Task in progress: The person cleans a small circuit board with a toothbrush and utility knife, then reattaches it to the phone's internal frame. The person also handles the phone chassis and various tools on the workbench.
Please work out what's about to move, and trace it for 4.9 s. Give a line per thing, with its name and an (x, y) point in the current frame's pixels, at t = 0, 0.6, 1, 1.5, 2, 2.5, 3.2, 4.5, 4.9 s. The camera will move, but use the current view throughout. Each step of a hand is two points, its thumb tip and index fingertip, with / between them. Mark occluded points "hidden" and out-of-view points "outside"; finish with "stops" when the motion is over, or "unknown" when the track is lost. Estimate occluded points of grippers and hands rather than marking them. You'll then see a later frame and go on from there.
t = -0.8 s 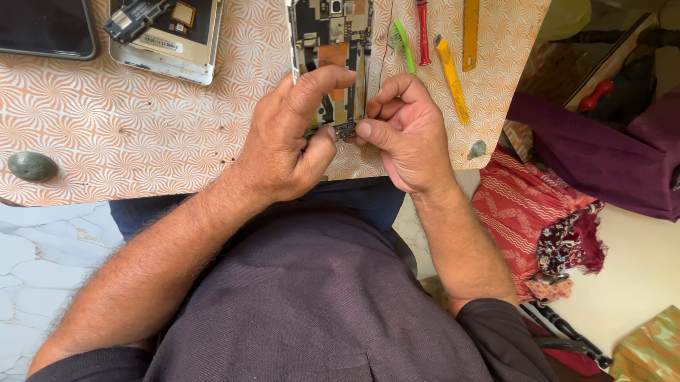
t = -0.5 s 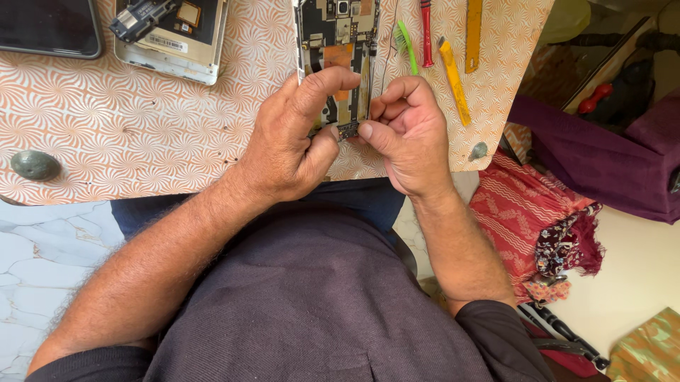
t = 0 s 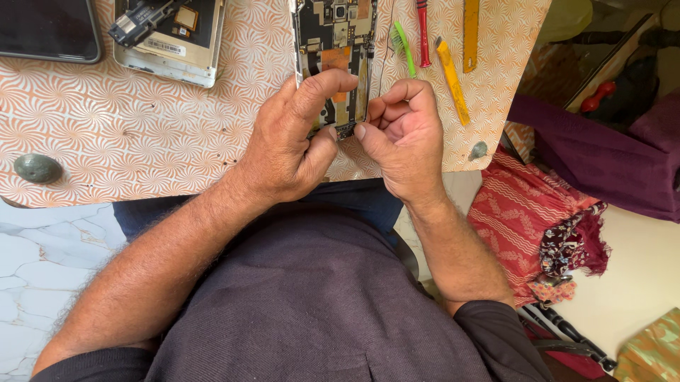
opened phone chassis with exposed circuitry: (335, 62) (334, 62) (334, 63) (333, 61) (333, 61) (332, 60) (333, 61) (331, 58) (326, 51)
left hand: (320, 129)/(344, 81) (317, 130)/(344, 79) (319, 130)/(346, 79) (316, 128)/(340, 79) (313, 127)/(336, 78) (312, 125)/(336, 75) (312, 126)/(336, 77) (321, 131)/(337, 74) (336, 133)/(339, 63)
right hand: (357, 128)/(388, 96) (356, 129)/(385, 99) (357, 129)/(384, 99) (360, 128)/(382, 101) (359, 126)/(381, 102) stops

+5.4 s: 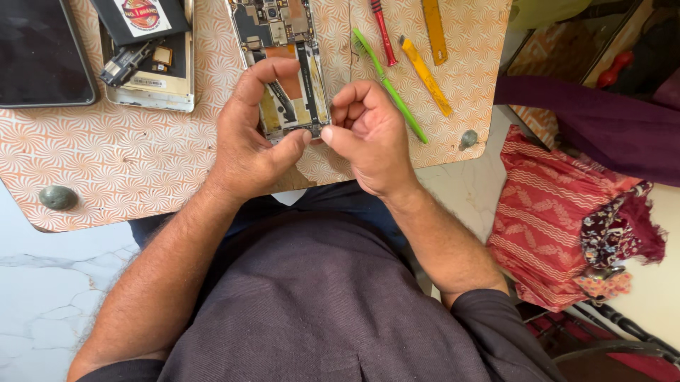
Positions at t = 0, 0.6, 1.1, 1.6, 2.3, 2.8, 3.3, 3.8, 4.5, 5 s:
opened phone chassis with exposed circuitry: (279, 64) (285, 62) (295, 67) (298, 65) (310, 73) (305, 67) (302, 63) (299, 60) (303, 63) (289, 61)
left hand: (302, 134)/(289, 71) (310, 137)/(299, 72) (314, 145)/(314, 86) (314, 144)/(313, 78) (317, 144)/(309, 62) (314, 142)/(292, 50) (318, 138)/(291, 47) (317, 135)/(290, 45) (317, 139)/(294, 51) (307, 134)/(246, 40)
right hand: (327, 132)/(338, 103) (327, 130)/(337, 98) (343, 106)/(335, 93) (342, 105)/(338, 98) (339, 86)/(347, 62) (341, 99)/(354, 67) (343, 89)/(351, 67) (341, 84)/(366, 59) (339, 63)/(361, 36) (344, 124)/(347, 85)

